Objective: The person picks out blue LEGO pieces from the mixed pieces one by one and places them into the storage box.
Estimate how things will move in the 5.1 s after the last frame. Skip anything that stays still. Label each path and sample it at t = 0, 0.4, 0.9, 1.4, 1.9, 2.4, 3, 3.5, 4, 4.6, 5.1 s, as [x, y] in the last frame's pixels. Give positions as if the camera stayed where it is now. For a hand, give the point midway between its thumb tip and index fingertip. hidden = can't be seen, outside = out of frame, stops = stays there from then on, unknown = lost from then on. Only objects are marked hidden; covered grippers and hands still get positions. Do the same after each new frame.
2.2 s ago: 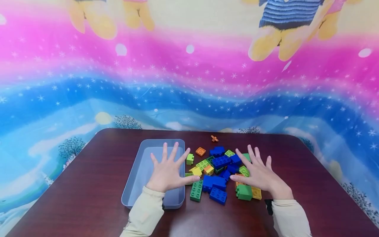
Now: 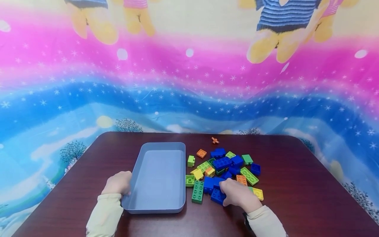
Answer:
blue 2x3 LEGO brick: [218, 197] [219, 197] [218, 197] [196, 187] [164, 193] [153, 198] [152, 204] stops
right hand: [225, 202] [225, 201] [225, 199] [201, 191] [170, 195] [158, 201] [158, 204] [159, 201] [180, 186] [212, 182] [217, 184]

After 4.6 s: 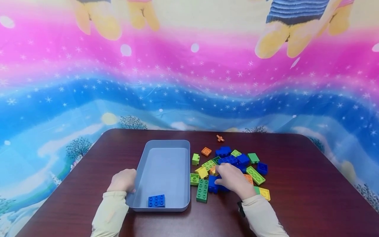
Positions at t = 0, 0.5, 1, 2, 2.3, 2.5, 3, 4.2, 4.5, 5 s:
tall blue LEGO brick: [221, 186] [222, 184] [223, 183] [222, 170] [212, 167] [202, 165] [172, 172] [160, 191] stops
right hand: [217, 182] [222, 183] [222, 183] [221, 170] [211, 166] [202, 165] [171, 174] [158, 189] [158, 191] [160, 194]

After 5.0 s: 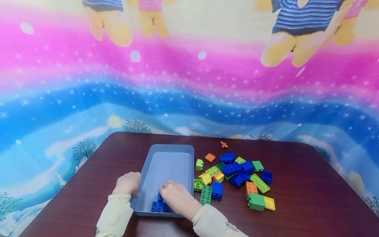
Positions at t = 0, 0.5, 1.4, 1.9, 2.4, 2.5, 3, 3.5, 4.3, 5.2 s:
tall blue LEGO brick: [217, 191] [217, 191] [217, 191] [217, 191] [217, 191] [217, 191] [216, 192] [216, 192] [218, 189] [205, 180]
right hand: [163, 198] [167, 194] [191, 187] [208, 194] [213, 194] [214, 194] [216, 192] [216, 192] [217, 189] [204, 181]

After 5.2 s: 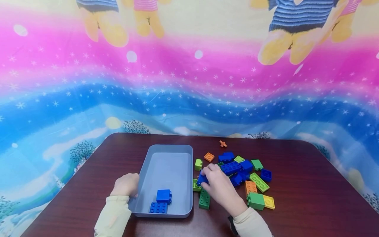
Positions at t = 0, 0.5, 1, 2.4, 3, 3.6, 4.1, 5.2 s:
tall blue LEGO brick: [203, 180] [194, 183] [189, 185] [185, 203] stops
right hand: [203, 181] [194, 185] [190, 190] [185, 206] [184, 207] [184, 208] [186, 204] [198, 194]

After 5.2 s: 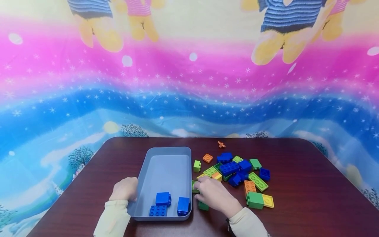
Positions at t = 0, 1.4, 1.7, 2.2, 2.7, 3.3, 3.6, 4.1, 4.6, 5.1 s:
small blue LEGO brick: [234, 180] [234, 180] [234, 180] [234, 180] [234, 180] [234, 180] [233, 180] [233, 179] [232, 172] [210, 167]
right hand: [197, 195] [220, 184] [224, 183] [226, 182] [230, 178] [237, 181] [237, 181] [235, 180] [233, 175] [211, 171]

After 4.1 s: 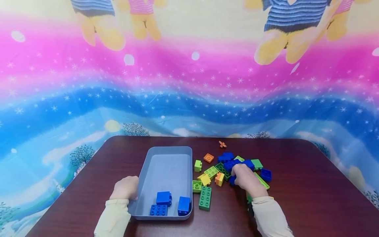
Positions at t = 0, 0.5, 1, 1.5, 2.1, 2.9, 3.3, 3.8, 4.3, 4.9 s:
small blue LEGO brick: [235, 180] [233, 173] [211, 167] [187, 182] [188, 190] [187, 194] stops
right hand: [237, 180] [234, 175] [212, 172] [188, 187] [185, 194] [183, 201] [182, 201] [188, 192] [209, 174] [232, 168]

